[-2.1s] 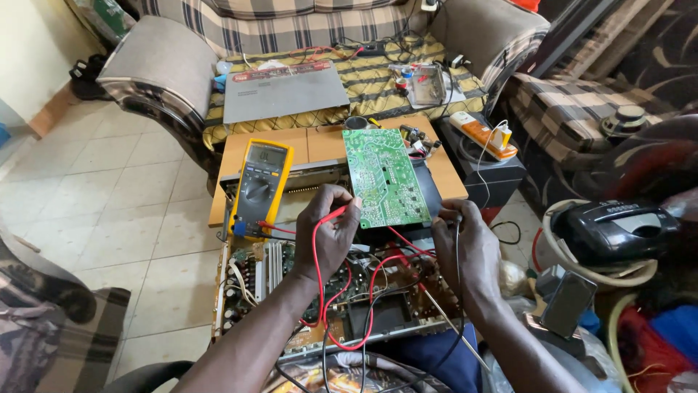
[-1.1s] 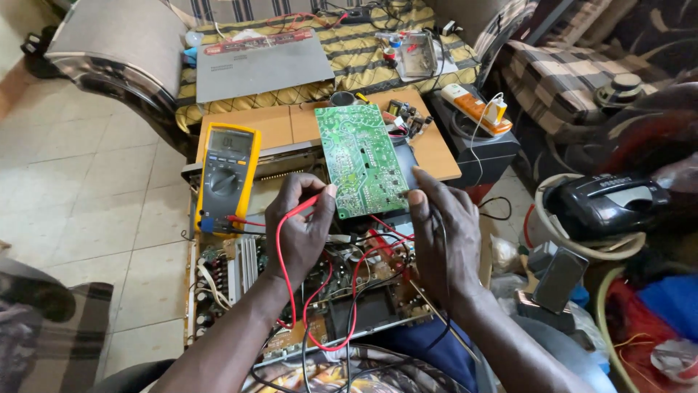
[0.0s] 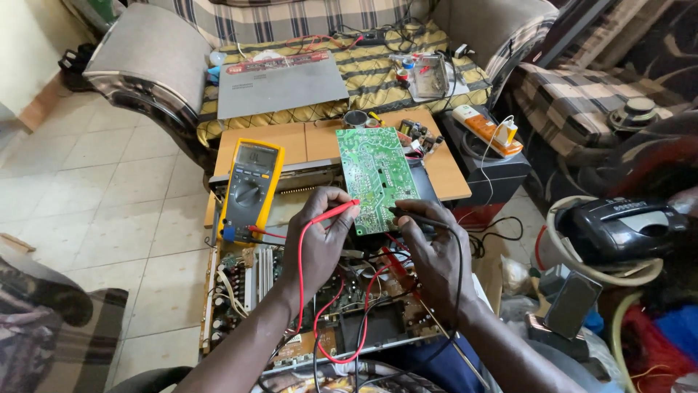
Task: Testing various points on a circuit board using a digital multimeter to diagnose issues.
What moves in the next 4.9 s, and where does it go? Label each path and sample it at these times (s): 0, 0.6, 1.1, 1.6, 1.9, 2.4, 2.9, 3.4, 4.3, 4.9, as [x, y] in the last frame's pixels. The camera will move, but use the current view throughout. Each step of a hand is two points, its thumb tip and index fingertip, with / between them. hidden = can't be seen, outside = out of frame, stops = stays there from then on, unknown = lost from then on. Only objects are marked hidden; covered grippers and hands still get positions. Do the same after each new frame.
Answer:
red multimeter probe: [340, 209] [336, 216] [335, 220] stops
black multimeter probe: [413, 216] [408, 219] [404, 224] stops
left hand: [360, 207]/[352, 204] [351, 216]/[350, 210] [351, 218]/[349, 213] [348, 220]/[348, 216] stops
right hand: [401, 215]/[394, 201] [391, 218]/[388, 207] [388, 225]/[393, 216] [389, 223]/[386, 211] stops

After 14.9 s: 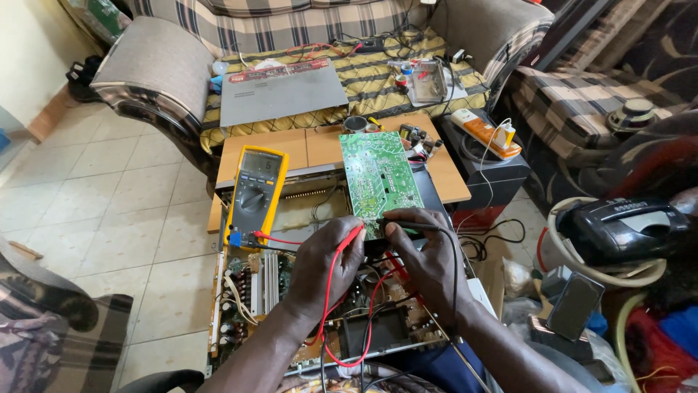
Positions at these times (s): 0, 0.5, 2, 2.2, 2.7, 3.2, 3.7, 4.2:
right hand: [386, 225]/[384, 214] [388, 223]/[384, 213] [389, 221]/[384, 210] [388, 222]/[385, 210] [392, 218]/[386, 208] [392, 220]/[389, 209] [398, 216]/[391, 206] [393, 214]/[389, 203]

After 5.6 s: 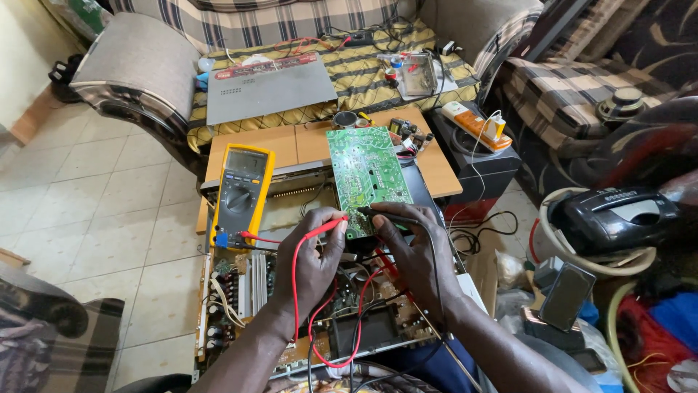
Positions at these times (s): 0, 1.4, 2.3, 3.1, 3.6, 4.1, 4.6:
red multimeter probe: [329, 225] [331, 225] [330, 225] [331, 225] [341, 233] [342, 235] [339, 229]
black multimeter probe: [384, 214] [386, 214] [415, 206] [431, 200] [427, 203] [419, 208] [403, 217]
left hand: [343, 225]/[344, 216] [345, 224]/[345, 214] [345, 225]/[345, 215] [345, 224]/[347, 216] [355, 231]/[354, 223] [355, 234]/[355, 224] [351, 230]/[351, 221]
right hand: [374, 214]/[373, 200] [377, 213]/[376, 200] [412, 204]/[405, 202] [435, 193]/[421, 193] [430, 197]/[417, 198] [419, 202]/[403, 204] [393, 215]/[384, 212]

